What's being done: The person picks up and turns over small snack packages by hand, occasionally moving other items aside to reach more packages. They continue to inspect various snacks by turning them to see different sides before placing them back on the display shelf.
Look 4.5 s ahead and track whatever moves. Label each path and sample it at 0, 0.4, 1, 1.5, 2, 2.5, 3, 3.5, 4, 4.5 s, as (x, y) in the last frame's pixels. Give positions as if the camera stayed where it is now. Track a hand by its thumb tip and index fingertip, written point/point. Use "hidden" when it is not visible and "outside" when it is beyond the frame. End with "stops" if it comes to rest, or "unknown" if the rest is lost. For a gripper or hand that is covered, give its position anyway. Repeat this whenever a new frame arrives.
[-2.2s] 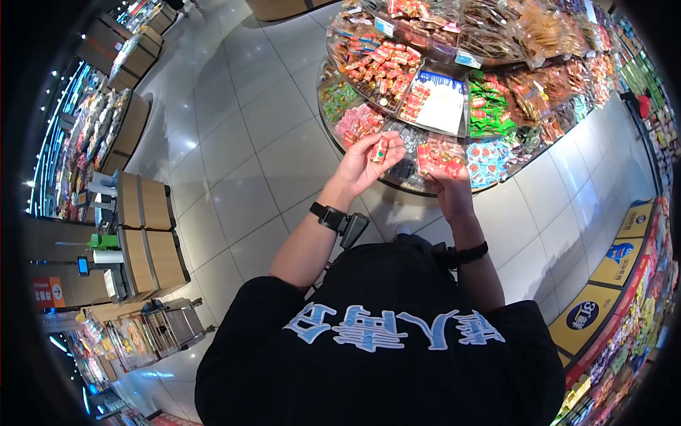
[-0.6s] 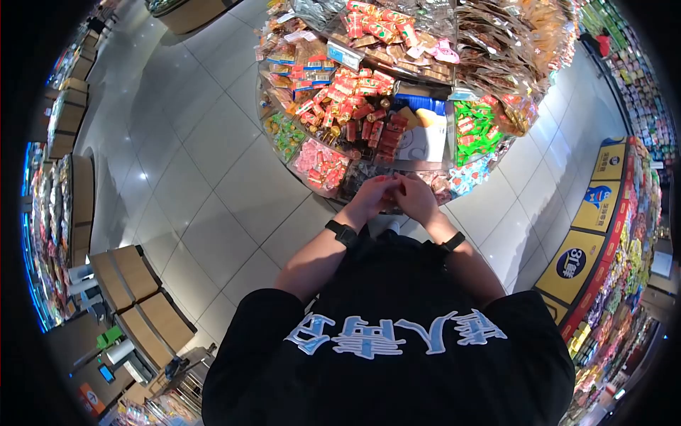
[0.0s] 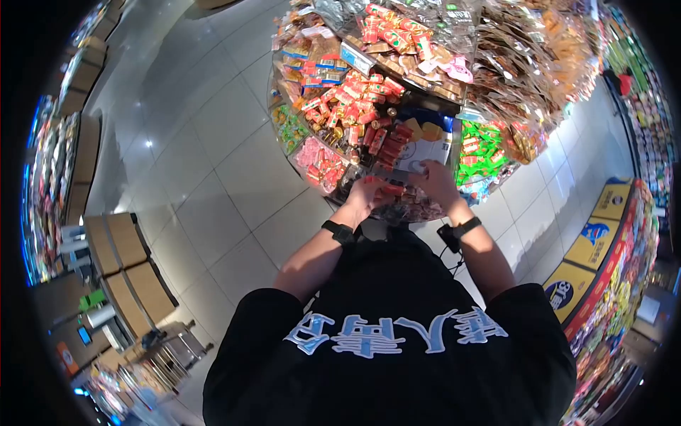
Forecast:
small red snack packet: (389, 191) (401, 204) (425, 202) (413, 191) (426, 181) (427, 172) (437, 172) (430, 162) (435, 155) (457, 160)
bunch of red snack packets: (417, 179) (429, 178) (430, 186) (433, 175) (433, 175) (435, 175) (441, 170) stops
left hand: (382, 182)/(386, 182) (395, 191)/(394, 190) (427, 184)/(428, 182) (416, 180)/(415, 177) (430, 175)/(431, 172) (431, 168)/(434, 166) (440, 168)/(443, 166) (427, 156)/(431, 158) (431, 157)/(432, 146) (449, 155)/(457, 160)
right hand: (410, 178)/(420, 168) (433, 179)/(435, 173) (441, 193)/(437, 184) (445, 170)/(444, 168) (444, 179)/(442, 171) (461, 178)/(462, 167) (477, 196)/(479, 184) (481, 199)/(484, 187) (486, 211)/(489, 198) (484, 205)/(486, 193)

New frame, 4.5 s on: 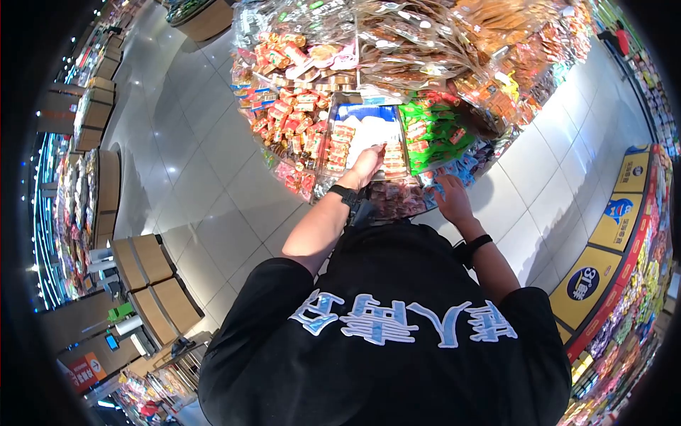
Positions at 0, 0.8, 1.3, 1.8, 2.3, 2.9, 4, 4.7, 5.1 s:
red and green snack packet: (344, 131) (344, 131) (355, 134) (360, 145) (390, 155) (451, 183) (455, 189) stops
red and green snack packet: (340, 140) (340, 140) (350, 138) (353, 146) (374, 155) (408, 185) (424, 191) (426, 188) (431, 189)
left hand: (382, 145)/(393, 148) (316, 184)/(325, 184) (315, 179)/(325, 180) (339, 137)/(352, 132) (363, 150)/(373, 146) (405, 180)/(412, 175) (419, 191)/(428, 183) (418, 185)/(421, 183) (423, 183)/(426, 181)
right hand: (438, 192)/(439, 178) (338, 147)/(344, 126) (340, 146)/(357, 130) (345, 155)/(360, 136) (394, 170)/(399, 152) (450, 192)/(449, 173) (462, 203)/(460, 186) (468, 202)/(462, 187) (468, 200)/(459, 179)

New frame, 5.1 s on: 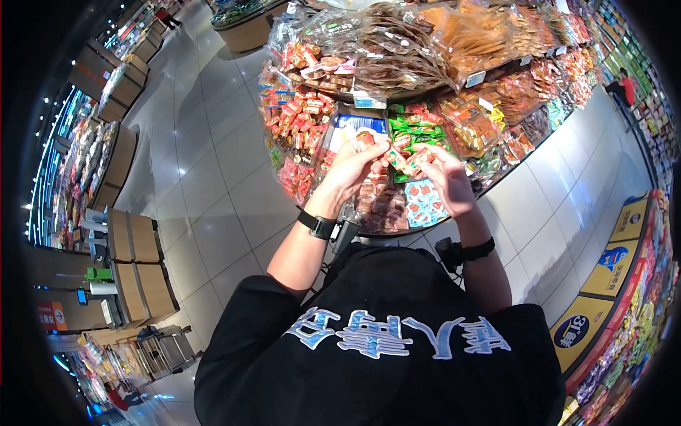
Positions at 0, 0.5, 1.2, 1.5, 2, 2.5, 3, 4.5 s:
red and green snack packet: (417, 163) (408, 166) (381, 170) (365, 149) hidden hidden hidden hidden
red and green snack packet: (394, 159) (394, 166) (360, 175) (328, 178) (283, 159) (299, 142) (357, 122) hidden
left hand: (383, 145)/(387, 147) (393, 145)/(394, 153) (361, 158)/(362, 168) (326, 165)/(327, 174) (283, 147)/(283, 154) (295, 130)/(302, 131) (287, 132)/(291, 134) (299, 154)/(306, 153)
right hand: (423, 164)/(416, 148) (413, 165)/(406, 146) (386, 165)/(380, 153) (363, 143)/(362, 140) (356, 117)/(356, 114) (304, 139)/(307, 139) (362, 113)/(360, 116) (355, 168)/(358, 168)

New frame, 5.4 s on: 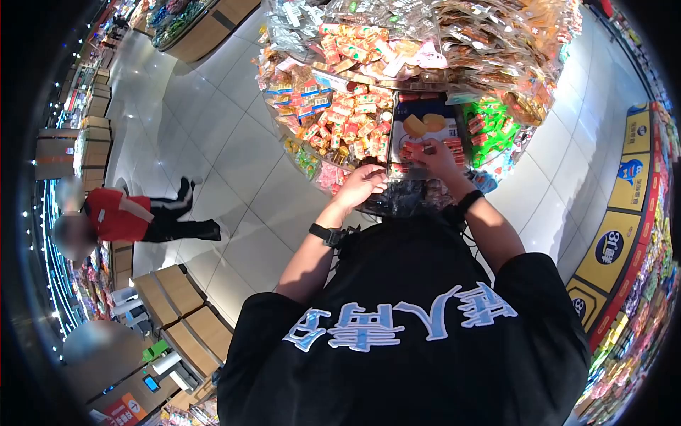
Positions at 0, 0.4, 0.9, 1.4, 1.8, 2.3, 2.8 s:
small red snack packet: (413, 148) (428, 149) (497, 179) (513, 216) (522, 226) stops
small red snack packet: (409, 153) (424, 159) (502, 206) (522, 251) (530, 272) stops
left hand: (383, 175)/(387, 171) (414, 158)/(421, 153) (471, 190)/(473, 172) (494, 227)/(492, 205) (501, 248)/(492, 222) (495, 248)/(489, 219) (499, 250)/(487, 219)
right hand: (412, 155)/(416, 147) (435, 156)/(433, 145) (512, 185)/(506, 167) (529, 217)/(525, 204) (529, 236)/(534, 215) (529, 242)/(537, 228) (529, 241)/(535, 228)

